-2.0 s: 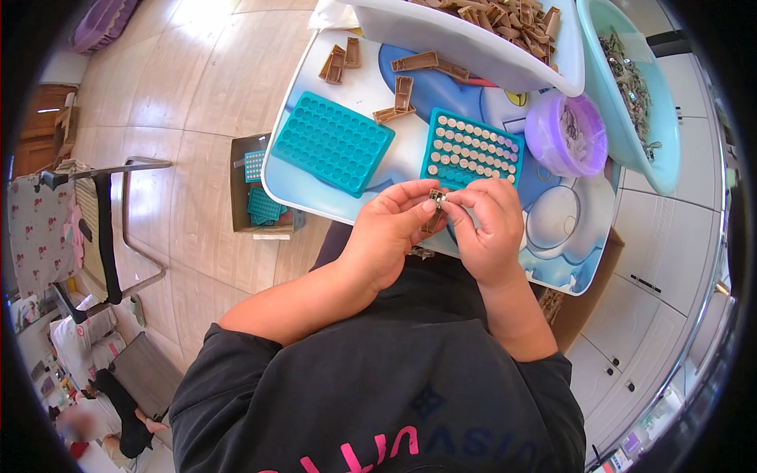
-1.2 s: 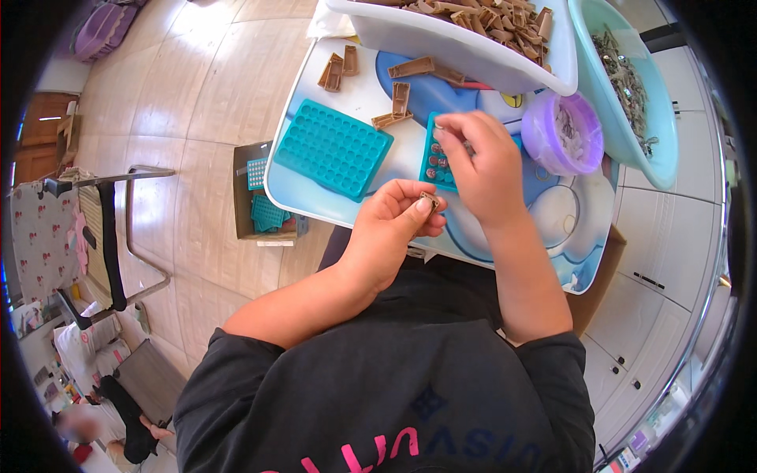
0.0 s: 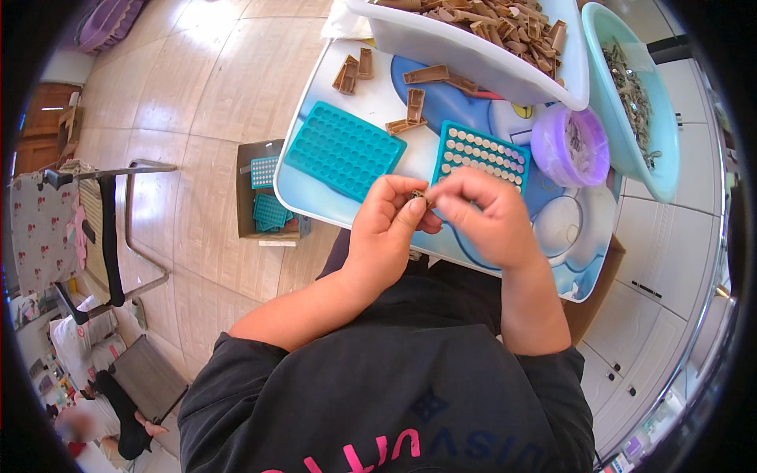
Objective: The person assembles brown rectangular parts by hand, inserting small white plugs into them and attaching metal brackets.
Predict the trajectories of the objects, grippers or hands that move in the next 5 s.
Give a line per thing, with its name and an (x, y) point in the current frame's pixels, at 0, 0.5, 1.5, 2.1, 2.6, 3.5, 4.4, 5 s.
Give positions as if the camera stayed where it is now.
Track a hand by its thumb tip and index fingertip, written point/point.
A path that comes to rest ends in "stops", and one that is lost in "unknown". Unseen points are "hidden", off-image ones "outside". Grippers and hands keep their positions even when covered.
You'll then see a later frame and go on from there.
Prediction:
brown plastic shell with wire: (421, 199) (429, 222) (468, 237) (471, 243) (483, 245) (506, 250) (476, 247) (473, 242)
brown plastic cover: hidden hidden (540, 245) (483, 246) (492, 247) (508, 249) (478, 247) (474, 242)
left hand: (421, 203)/(422, 189) (426, 196)/(442, 191) (462, 210)/(485, 211) (468, 206)/(498, 218) (477, 219)/(496, 216) (490, 258)/(491, 242) (479, 223)/(494, 228) (471, 218)/(490, 224)
right hand: (445, 208)/(438, 205) (436, 83)/(433, 76) (523, 243)/(545, 218) (465, 270)/(504, 223) (465, 263)/(500, 227) (524, 258)/(515, 236) (577, 147)/(576, 139) (595, 148)/(588, 148)

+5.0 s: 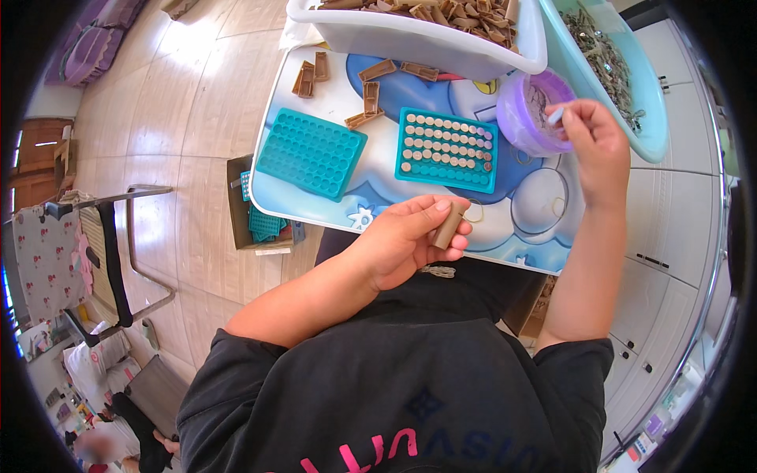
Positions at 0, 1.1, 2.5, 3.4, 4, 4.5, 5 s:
brown plastic shell with wire: (447, 225) (458, 232) (461, 236) (462, 227) (466, 235) (602, 278) hidden
brown plastic cover: (448, 225) (458, 232) (461, 236) (462, 227) (466, 235) (602, 278) hidden
small clear plastic tab: (555, 116) (482, 213) hidden hidden hidden hidden hidden
left hand: (442, 200)/(465, 204) (454, 208)/(474, 214) (454, 210)/(475, 214) (454, 203)/(468, 205) (452, 208)/(462, 207) (446, 202)/(459, 197) (448, 198)/(461, 197)
right hand: (566, 111)/(559, 113) (485, 222)/(488, 214) (474, 223)/(486, 223) (467, 233)/(486, 225) (457, 248)/(481, 247) (621, 276)/(611, 270) (600, 272)/(598, 273)

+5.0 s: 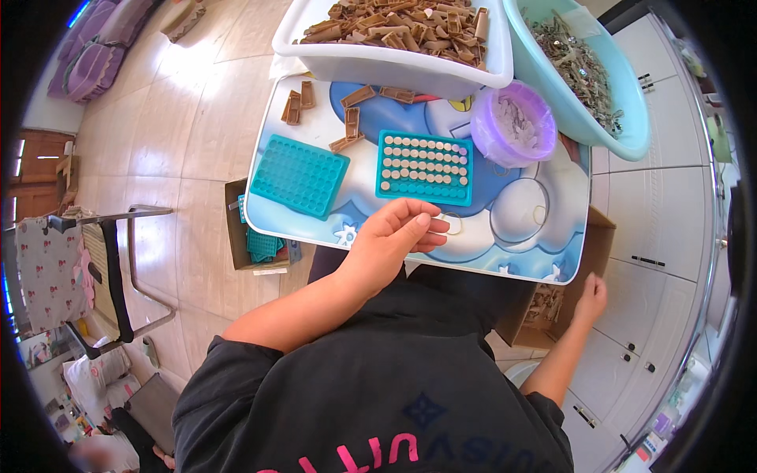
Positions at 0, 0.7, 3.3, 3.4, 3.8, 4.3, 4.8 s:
bunch of wired metal parts: hidden hidden hidden hidden (599, 89) hidden (672, 93)
left hand: (424, 213)/(437, 211) (431, 259)/(430, 259) (428, 252)/(431, 249) stops
right hand: (591, 275)/(589, 277) (583, 58)/(602, 45) (640, 36)/(647, 33) (635, 41)/(643, 38) (587, 90)/(594, 71) unknown

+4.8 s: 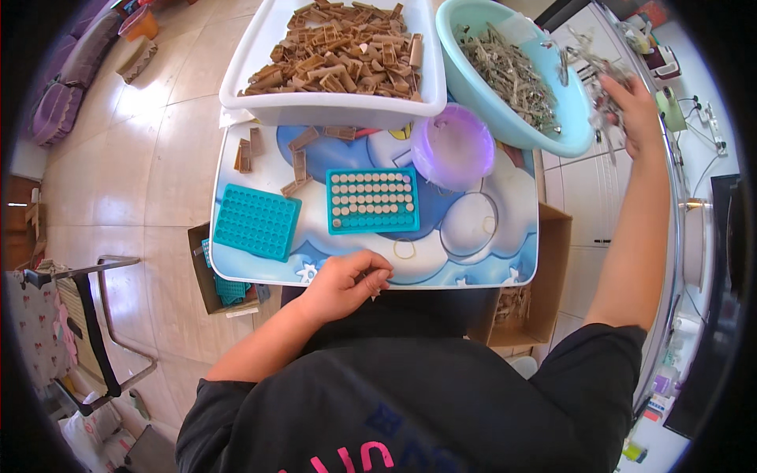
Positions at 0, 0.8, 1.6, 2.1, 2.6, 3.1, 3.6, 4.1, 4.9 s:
bunch of wired metal parts: (606, 89) (485, 212) stops
small circuit board with coiled wire: hidden hidden (499, 232) (405, 264) (432, 276) (387, 309) (429, 262) (405, 270) (404, 273)
left hand: (383, 275)/(386, 273) (383, 272)/(386, 271) (382, 271)/(385, 269) (386, 274)/(391, 268) (429, 259)/(437, 248) (396, 284)/(407, 282) (386, 270)/(400, 272) (393, 293)/(398, 260) (393, 287)/(400, 275)
right hand: (600, 80)/(602, 78) (535, 212)/(537, 201) (520, 208)/(517, 200) (597, 233)/(570, 225) (533, 298)/(461, 245) (393, 324)/(384, 284) (436, 277)/(438, 253) (412, 278)/(414, 272) (408, 276)/(406, 267)

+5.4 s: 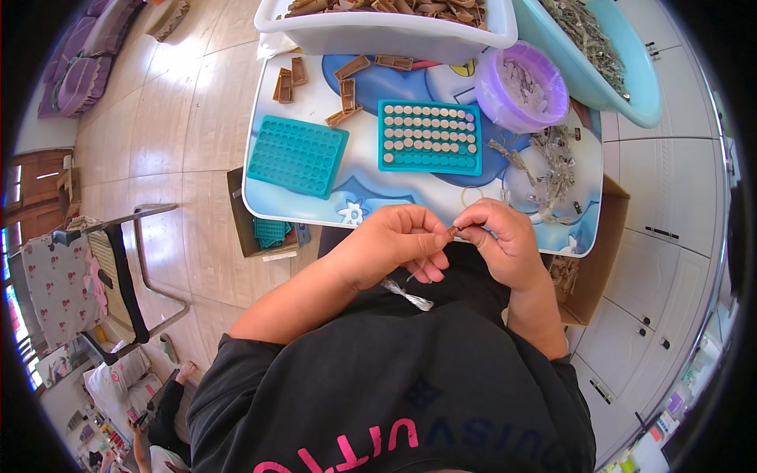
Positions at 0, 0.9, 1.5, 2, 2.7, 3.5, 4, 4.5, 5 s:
small circuit board with coiled wire: (455, 233) (451, 216) (479, 245) (465, 242) (455, 212) (450, 211) stops
brown plastic shell: (348, 93) (348, 93) (348, 93) (362, 77) (443, 215) (440, 224) stops
left hand: (447, 238)/(443, 242) (449, 240)/(439, 223) (338, 104)/(328, 105) (362, 93)/(352, 83) (428, 194)/(449, 184) (444, 209)/(453, 197) (442, 213)/(450, 194) (443, 211)/(451, 199) (441, 210)/(446, 196)
right hand: (462, 232)/(463, 223) (461, 216)/(463, 208) (479, 237)/(472, 240) (467, 235)/(463, 234) (463, 211)/(464, 204) (458, 212)/(461, 202) (457, 209)/(463, 204) (455, 206)/(462, 204) (447, 223)/(463, 205)

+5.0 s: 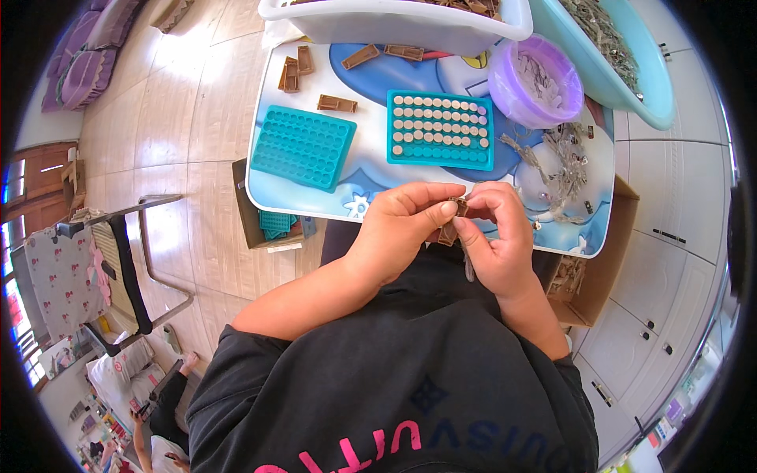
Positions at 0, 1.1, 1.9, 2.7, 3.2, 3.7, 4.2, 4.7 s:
small circuit board with coiled wire: (459, 210) (446, 203) (445, 197) (439, 213) (434, 191) stops
brown plastic shell: (452, 222) (444, 201) (444, 197) (439, 214) (434, 192) stops
silver button cell: hidden hidden (483, 144) (484, 142) (465, 161) (434, 181) stops
silver button cell: hidden hidden (472, 144) (472, 144) (472, 144) (472, 144) (458, 166) (442, 179)
left hand: (452, 205)/(457, 191) (438, 188)/(440, 171) (437, 187)/(442, 173) (432, 198)/(447, 185) (425, 179)/(435, 165) stops
right hand: (458, 219)/(475, 202) (452, 232)/(465, 221) (441, 232)/(447, 219) (494, 146)/(497, 137) (473, 170)/(479, 164) (461, 168)/(466, 159) (459, 167)/(467, 161) (461, 161)/(464, 148)

